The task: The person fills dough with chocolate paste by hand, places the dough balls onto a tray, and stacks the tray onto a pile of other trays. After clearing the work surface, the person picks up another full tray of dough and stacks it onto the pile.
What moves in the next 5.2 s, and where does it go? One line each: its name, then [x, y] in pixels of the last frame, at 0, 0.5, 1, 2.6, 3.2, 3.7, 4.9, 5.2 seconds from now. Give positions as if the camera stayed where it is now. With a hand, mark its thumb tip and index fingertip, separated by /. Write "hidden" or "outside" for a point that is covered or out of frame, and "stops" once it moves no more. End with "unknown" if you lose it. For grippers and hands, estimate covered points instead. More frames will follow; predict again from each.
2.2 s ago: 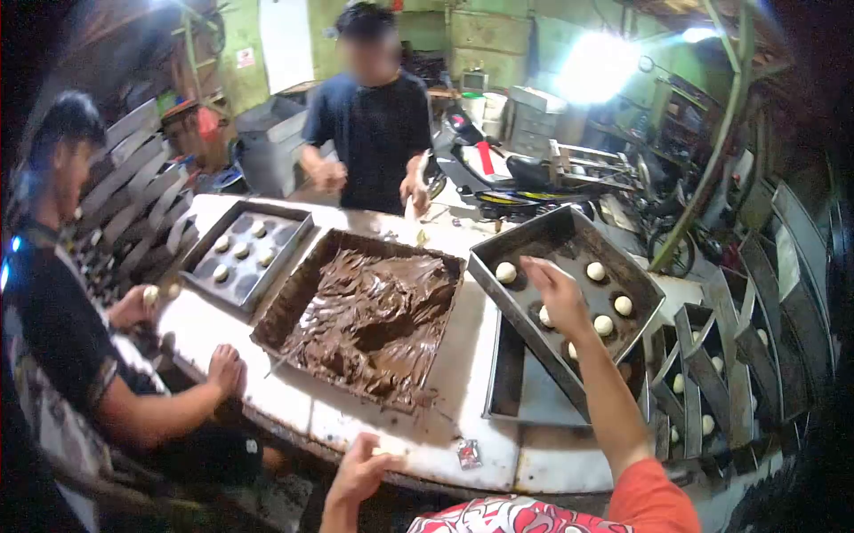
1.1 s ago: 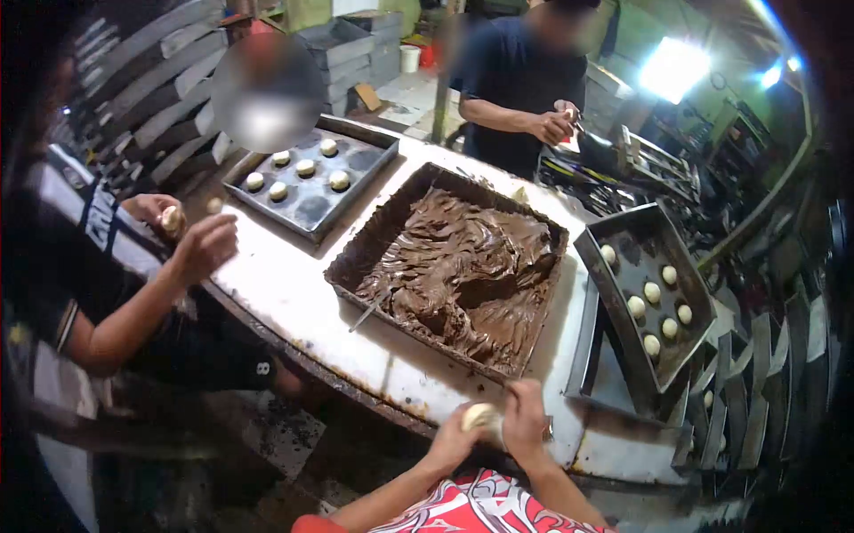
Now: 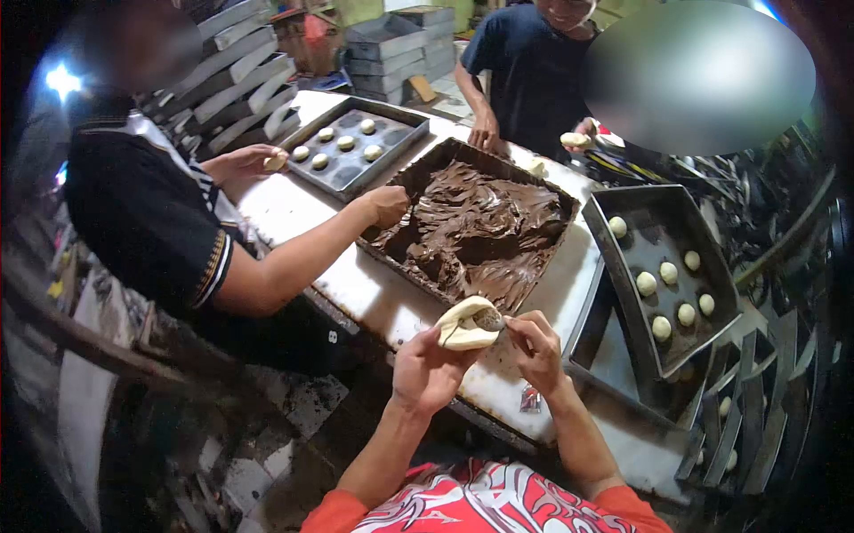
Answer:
pale dough ball: [467, 325] [390, 394] [449, 409] hidden [642, 227] stops
pale dough ball: hidden hidden hidden hidden hidden hidden [436, 397] [456, 335]
small metal spoon: [494, 320] [503, 332] hidden hidden hidden hidden hidden [483, 250]
left hand: [432, 320]/[464, 305] [382, 405]/[390, 363] [434, 402]/[448, 389] [474, 411]/[474, 379] [539, 390]/[538, 375] [564, 405]/[560, 376] [445, 402]/[446, 383] [447, 350]/[461, 331]
right hand: [510, 336]/[506, 319] [505, 348]/[510, 333] [439, 449]/[445, 438] [624, 445]/[627, 429] [649, 220]/[654, 213] [671, 381]/[672, 376] [501, 352]/[506, 350] [494, 269]/[496, 264]

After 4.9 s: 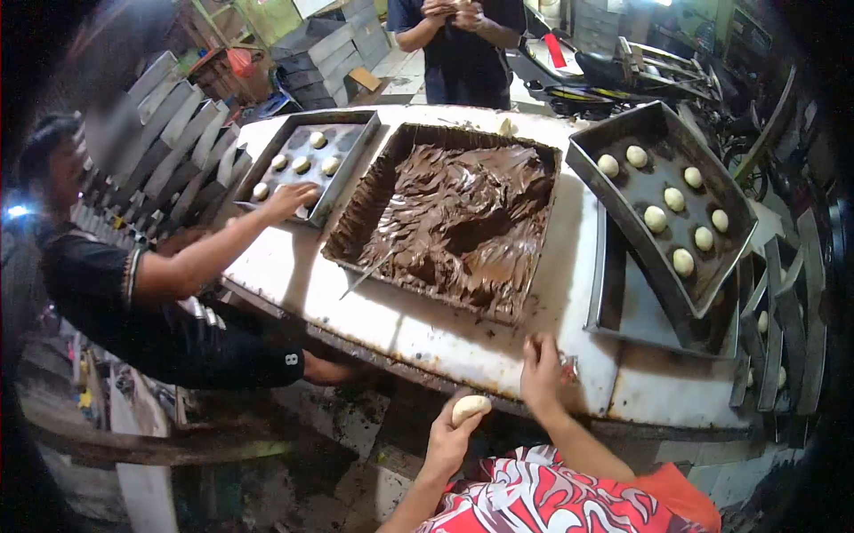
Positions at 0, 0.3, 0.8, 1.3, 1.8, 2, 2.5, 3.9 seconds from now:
pale dough ball: [470, 408] [470, 344] [408, 276] [451, 351] [446, 466] [487, 497] [678, 446] [715, 92]
small metal spoon: hidden [473, 238] [425, 268] [534, 320] hidden hidden hidden hidden
left hand: [480, 411]/[475, 390] [465, 364]/[474, 337] [386, 273]/[414, 270] [437, 362]/[444, 324] [450, 467]/[446, 434] [478, 497]/[488, 475] [685, 449]/[687, 432] [656, 301]/[649, 295]
right hand: [523, 342]/[528, 338] [490, 257]/[490, 250] [449, 274]/[442, 260] [548, 334]/[543, 319] [457, 485]/[452, 473] [496, 516]/[498, 507] [661, 477]/[666, 469] [714, 87]/[714, 85]

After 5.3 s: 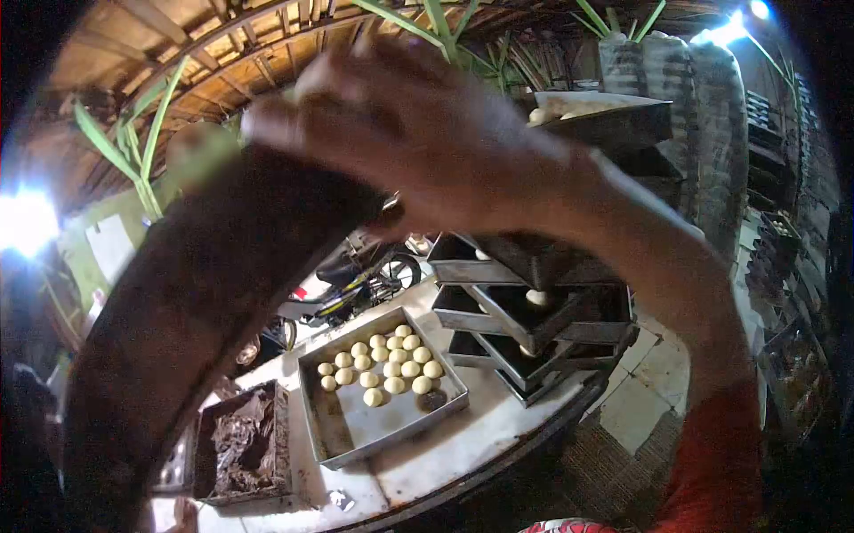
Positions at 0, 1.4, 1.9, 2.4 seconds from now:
dark metal baking tray with spaced dough balls: [220, 300] [532, 111] stops
left hand: [78, 403]/[83, 394] [347, 246]/[345, 232] [515, 532]/[516, 529] outside
right hand: [345, 206]/[265, 134] [701, 281]/[705, 258] [597, 432]/[599, 434] [590, 347]/[599, 351]

